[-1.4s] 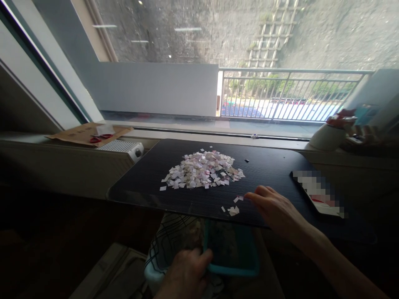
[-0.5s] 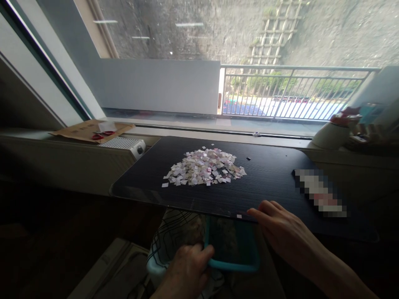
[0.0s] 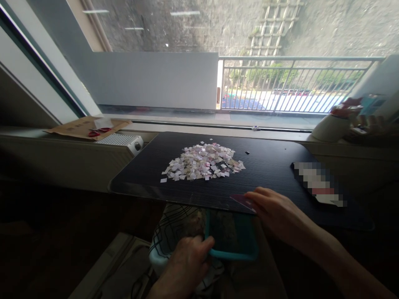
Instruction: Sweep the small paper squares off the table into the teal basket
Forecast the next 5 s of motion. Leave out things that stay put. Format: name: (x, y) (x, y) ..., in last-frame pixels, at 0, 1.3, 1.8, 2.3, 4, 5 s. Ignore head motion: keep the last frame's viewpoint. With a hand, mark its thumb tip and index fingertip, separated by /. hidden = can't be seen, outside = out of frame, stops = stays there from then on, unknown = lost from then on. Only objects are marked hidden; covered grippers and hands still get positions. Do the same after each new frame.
teal plastic basket: (231, 235) (219, 227) (219, 225) (231, 238) (198, 236) (168, 238)
translucent pink protractor: (243, 200) (243, 195) (243, 195) (243, 195) (241, 196) (171, 187)
left hand: (201, 260)/(210, 253) (199, 242)/(200, 239) (200, 241)/(200, 239) (204, 260)/(207, 257) (169, 273)/(166, 265) (121, 282)/(136, 269)

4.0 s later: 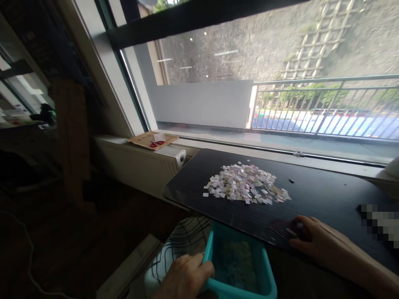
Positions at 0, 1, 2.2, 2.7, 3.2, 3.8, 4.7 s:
teal plastic basket: (238, 262) (209, 254) (206, 252) (215, 258) (222, 262) (245, 278) (227, 264)
translucent pink protractor: (287, 230) (215, 202) (228, 199) (234, 199) (232, 197) (222, 216) (232, 208)
left hand: (207, 295)/(206, 284) (169, 283)/(181, 275) (165, 280)/(174, 277) (171, 290)/(186, 280) (179, 291)/(190, 286) outside/(218, 294) (188, 291)/(195, 287)
right hand: (293, 238)/(291, 226) (223, 204)/(217, 205) (235, 201)/(230, 201) (239, 202)/(235, 203) (240, 202)/(236, 203) (234, 216)/(229, 217) (242, 213)/(237, 214)

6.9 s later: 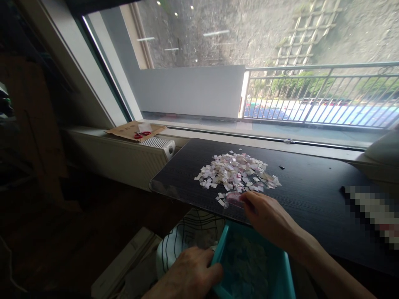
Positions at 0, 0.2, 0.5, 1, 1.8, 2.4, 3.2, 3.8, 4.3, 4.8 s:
teal plastic basket: (251, 264) (252, 266) (251, 265) (255, 266) (254, 267) (252, 272) (253, 265) stops
translucent pink protractor: (236, 199) (231, 201) (225, 198) (234, 197) (231, 204) (227, 216) (225, 206) (219, 194) stops
left hand: (215, 293)/(214, 284) (215, 294)/(214, 286) (216, 296)/(214, 286) (221, 294)/(223, 285) (223, 297)/(224, 285) (220, 298)/(224, 286) (218, 297)/(221, 283) (217, 296)/(221, 283) (217, 297)/(221, 285) (218, 296)/(219, 287)
right hand: (245, 203)/(240, 204) (237, 205)/(234, 208) (233, 199)/(230, 203) (243, 205)/(237, 207) (240, 206)/(235, 209) (240, 213)/(235, 218) (237, 208)/(232, 212) (228, 196)/(224, 198) stops

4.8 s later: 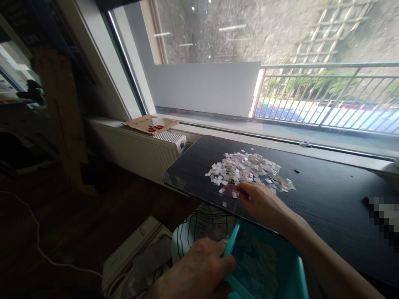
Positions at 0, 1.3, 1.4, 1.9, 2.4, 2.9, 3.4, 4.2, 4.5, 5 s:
teal plastic basket: (262, 263) (246, 256) (246, 257) (242, 257) (246, 256) (248, 256) (269, 267) (274, 267) stops
translucent pink protractor: (230, 191) (247, 193) (245, 196) (239, 189) (259, 217) (262, 223) (256, 191) (242, 194) (239, 198) (239, 192)
left hand: (227, 290)/(229, 281) (208, 276)/(215, 273) (206, 276)/(214, 273) (203, 274)/(211, 271) (206, 272)/(215, 269) (211, 274)/(216, 269) (235, 292)/(235, 277) (239, 292)/(240, 282) stops
right hand: (241, 194)/(236, 197) (258, 199)/(252, 199) (257, 202)/(250, 202) (244, 194)/(236, 196) (266, 209)/(255, 208) (276, 224)/(266, 225) (260, 196)/(254, 197) (253, 196)/(247, 196) (251, 201)/(243, 202) (248, 200)/(241, 203)

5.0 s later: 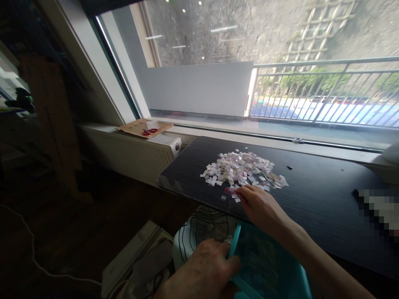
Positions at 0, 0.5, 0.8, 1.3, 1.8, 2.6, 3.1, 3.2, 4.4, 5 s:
teal plastic basket: (267, 264) (259, 268) (255, 262) (245, 256) (243, 256) (248, 258) (265, 266) (256, 264) (253, 260) (256, 261)
translucent pink protractor: (233, 192) (236, 215) (250, 208) (255, 203) (259, 223) (267, 206) (254, 204) (255, 209) (256, 202) (262, 195)
left hand: (233, 288)/(235, 281) (228, 286)/(233, 278) (216, 287)/(221, 280) (205, 278)/(212, 272) (204, 275)/(213, 272) (210, 276)/(217, 272) (224, 288)/(227, 280) (214, 284)/(219, 279) (213, 276)/(221, 273) (218, 276)/(224, 276)
right hand: (241, 199)/(235, 202) (248, 214)/(242, 219) (259, 210)/(252, 212) (264, 209)/(258, 211) (271, 222)/(266, 230) (275, 211)/(271, 218) (265, 211)/(256, 212) (266, 214)/(256, 214) (266, 204)/(258, 206) (270, 201)/(266, 206)

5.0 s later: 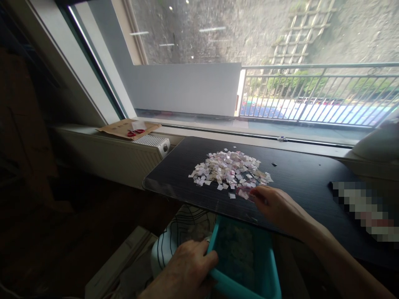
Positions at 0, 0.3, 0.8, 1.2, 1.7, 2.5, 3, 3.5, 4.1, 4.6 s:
translucent pink protractor: (247, 192) (233, 189) (241, 190) (235, 196) (236, 191) (270, 203) (270, 203) (270, 203) (270, 203) (257, 198)
right hand: (255, 198)/(252, 202) (244, 194)/(238, 196) (248, 195)/(245, 199) (243, 199)/(241, 202) (246, 195)/(242, 190) (219, 198)/(224, 200) (224, 197)/(224, 201) (231, 196)/(226, 196) (253, 189)/(251, 185) (266, 204)/(263, 195)

